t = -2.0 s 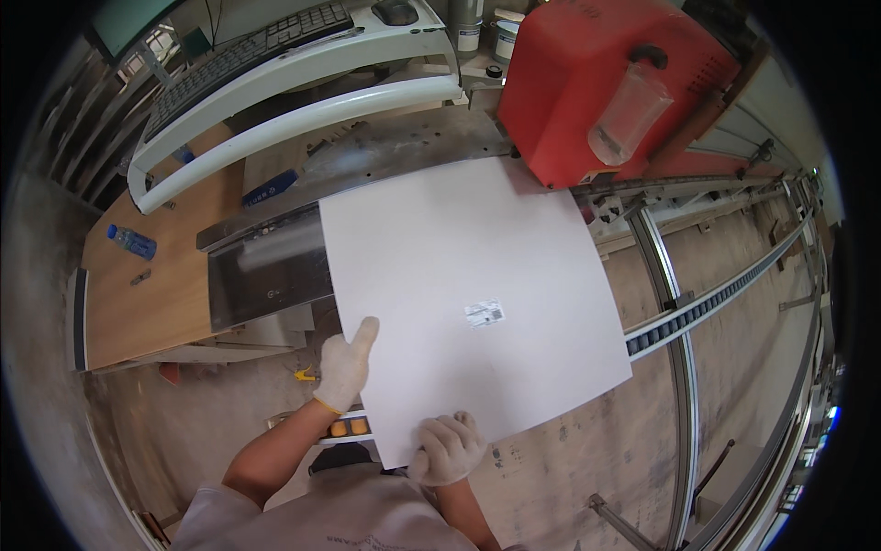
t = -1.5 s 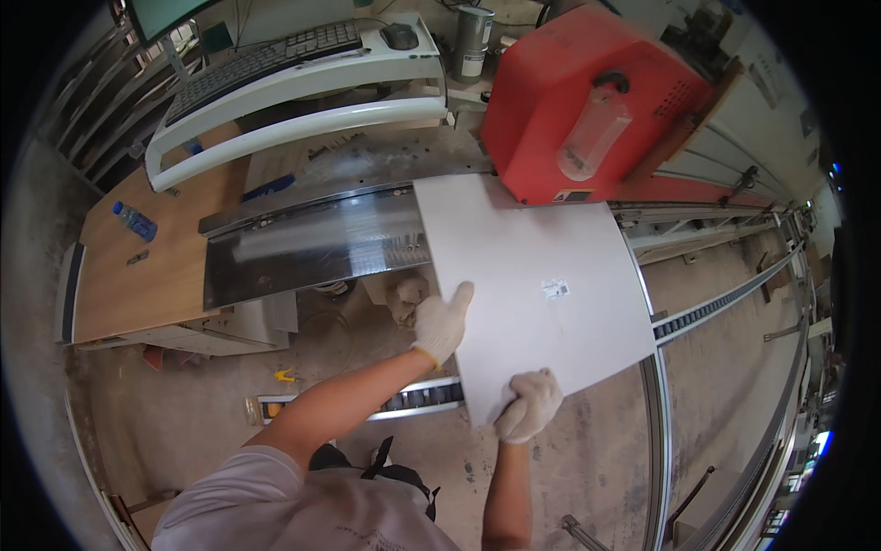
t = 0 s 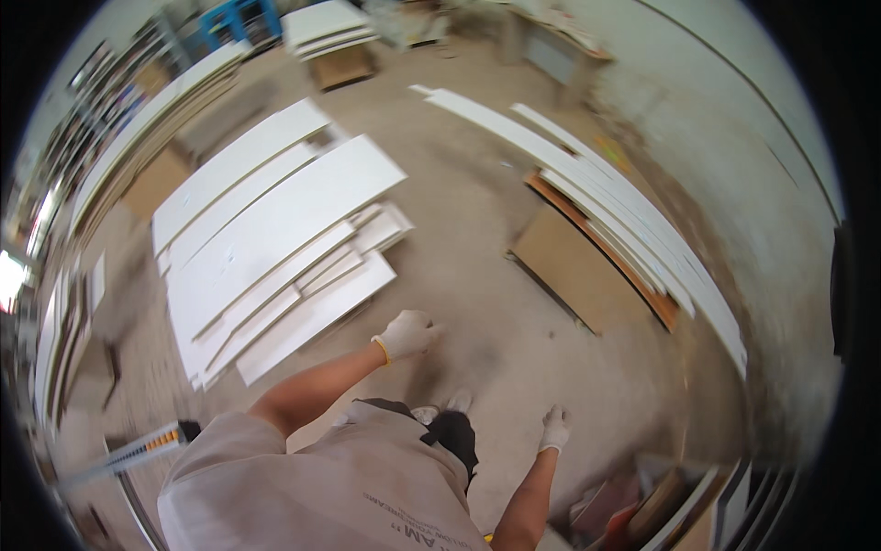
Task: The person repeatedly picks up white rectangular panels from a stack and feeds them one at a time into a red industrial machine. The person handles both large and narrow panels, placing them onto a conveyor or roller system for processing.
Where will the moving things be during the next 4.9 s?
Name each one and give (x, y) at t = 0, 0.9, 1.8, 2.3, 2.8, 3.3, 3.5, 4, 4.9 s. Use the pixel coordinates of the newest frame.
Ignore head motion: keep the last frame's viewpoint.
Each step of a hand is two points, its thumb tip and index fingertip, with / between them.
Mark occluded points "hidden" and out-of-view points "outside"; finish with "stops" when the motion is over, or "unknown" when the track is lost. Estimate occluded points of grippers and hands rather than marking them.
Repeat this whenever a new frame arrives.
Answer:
long white rectangular panel: (275, 237) (275, 237) (308, 425) outside outside outside outside stops
left hand: (445, 334)/(426, 345) (399, 264)/(414, 282) (378, 521)/(389, 527) outside outside outside outside outside (529, 425)/(522, 414)
right hand: (554, 405)/(551, 407) (407, 205)/(407, 195) (290, 341)/(283, 355) (272, 526)/(267, 531) outside outside outside outside outside

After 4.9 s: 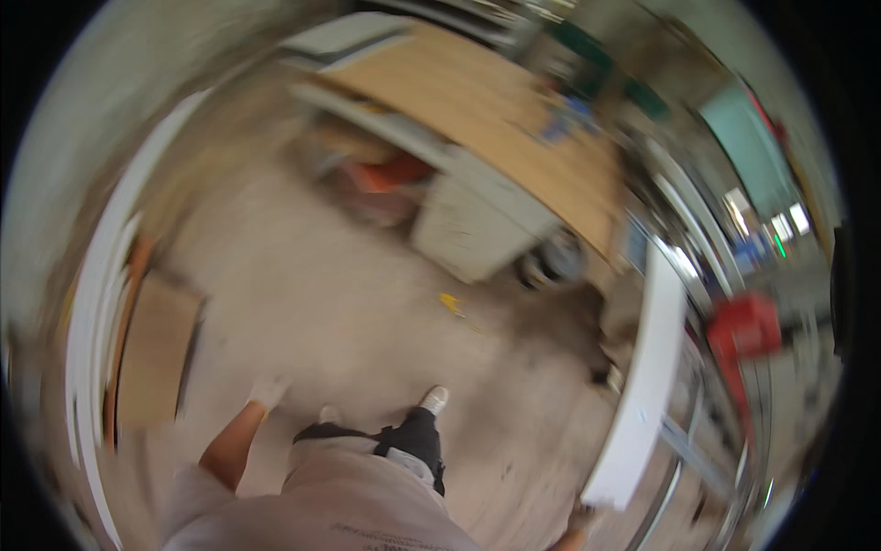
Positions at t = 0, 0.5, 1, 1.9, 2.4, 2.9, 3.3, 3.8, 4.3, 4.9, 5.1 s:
bunch of narrow white strips: (96, 296) (96, 296) (96, 296) (96, 296) (136, 390) (137, 417) (97, 412) (84, 412) (77, 406) (117, 363) (154, 340)
left hand: (295, 380)/(292, 385) (259, 393)/(262, 401) (131, 369)/(129, 379) (139, 509)/(143, 515) (87, 455)/(92, 458) (102, 453)/(110, 458) (99, 478)/(106, 475) (97, 501)/(102, 492) (84, 498)/(87, 487) (84, 460)/(91, 454) (98, 434)/(107, 424)
right hand: (588, 482)/(595, 478) (417, 379)/(428, 371) (154, 271)/(149, 246) (119, 373)/(124, 368) (122, 441)/(125, 436) (107, 438)/(111, 436) (103, 452)/(110, 447) (100, 446)/(102, 443) (81, 454)/(81, 446) (97, 422)/(101, 406) (120, 395)/(122, 380)

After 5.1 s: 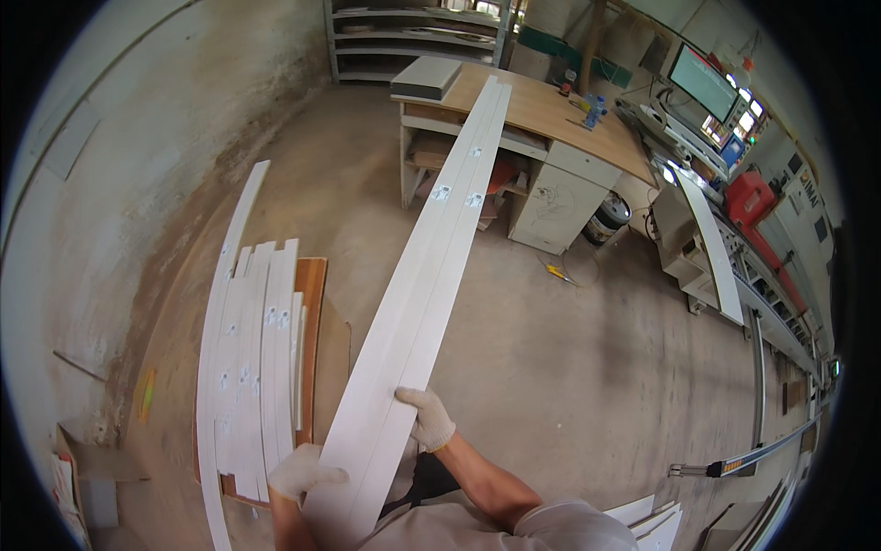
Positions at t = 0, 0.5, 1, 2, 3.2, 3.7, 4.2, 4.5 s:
bunch of narrow white strips: (409, 324) (441, 298) (515, 284) (438, 315) (615, 327) (690, 347) (710, 365) (720, 373)
left hand: (342, 479)/(341, 466) (418, 299)/(426, 309) (516, 286)/(519, 293) (474, 273)/(472, 276) (632, 276)/(647, 286) (713, 319)/(721, 326) (728, 342)/(735, 350) (736, 359)/(739, 365)
right hand: (398, 391)/(384, 379) (479, 237)/(463, 240) (521, 239)/(518, 240) (455, 366)/(460, 360) (645, 465)/(657, 462) (703, 467)/(708, 466) (724, 468)/(723, 470) (734, 468)/(734, 468)

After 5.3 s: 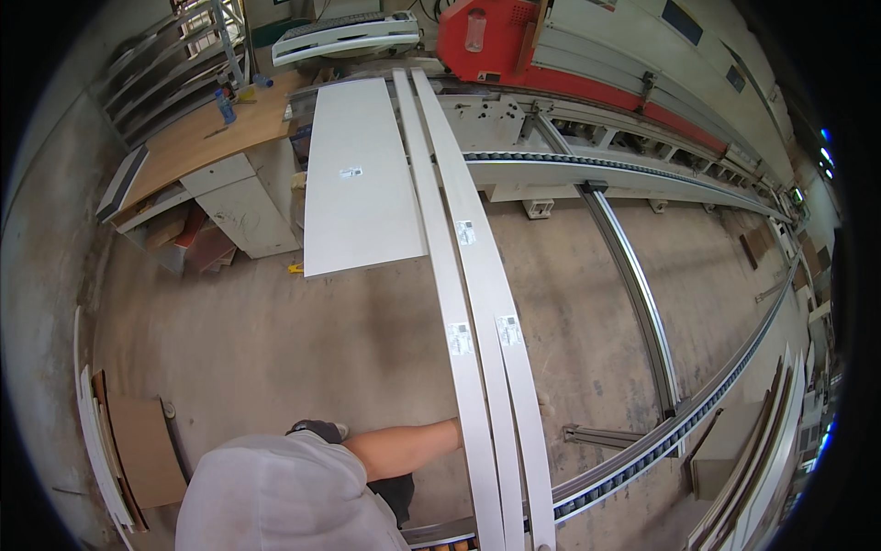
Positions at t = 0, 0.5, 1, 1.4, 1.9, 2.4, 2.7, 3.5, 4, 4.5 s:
bunch of narrow white strips: (493, 386) (500, 384) (489, 290) (473, 231) (446, 166) (441, 156) (437, 147) (432, 138) (428, 130) (426, 126)
left hand: (514, 413)/(526, 418) (518, 438)/(523, 442) (396, 439)/(407, 438) (321, 194)/(316, 207) (405, 121)/(408, 121) (413, 115)/(413, 113) (410, 118)/(410, 112) (415, 118)/(410, 112) (394, 112)/(395, 107) (318, 130)/(322, 131)
right hand: (546, 548)/(557, 543) (539, 487)/(573, 474) (491, 320)/(517, 294) (448, 204)/(470, 188) (437, 147)/(450, 137) (436, 161)/(452, 162) (438, 152)/(449, 157) (443, 140)/(460, 146) (423, 139)/(441, 149) (431, 141)/(444, 152)

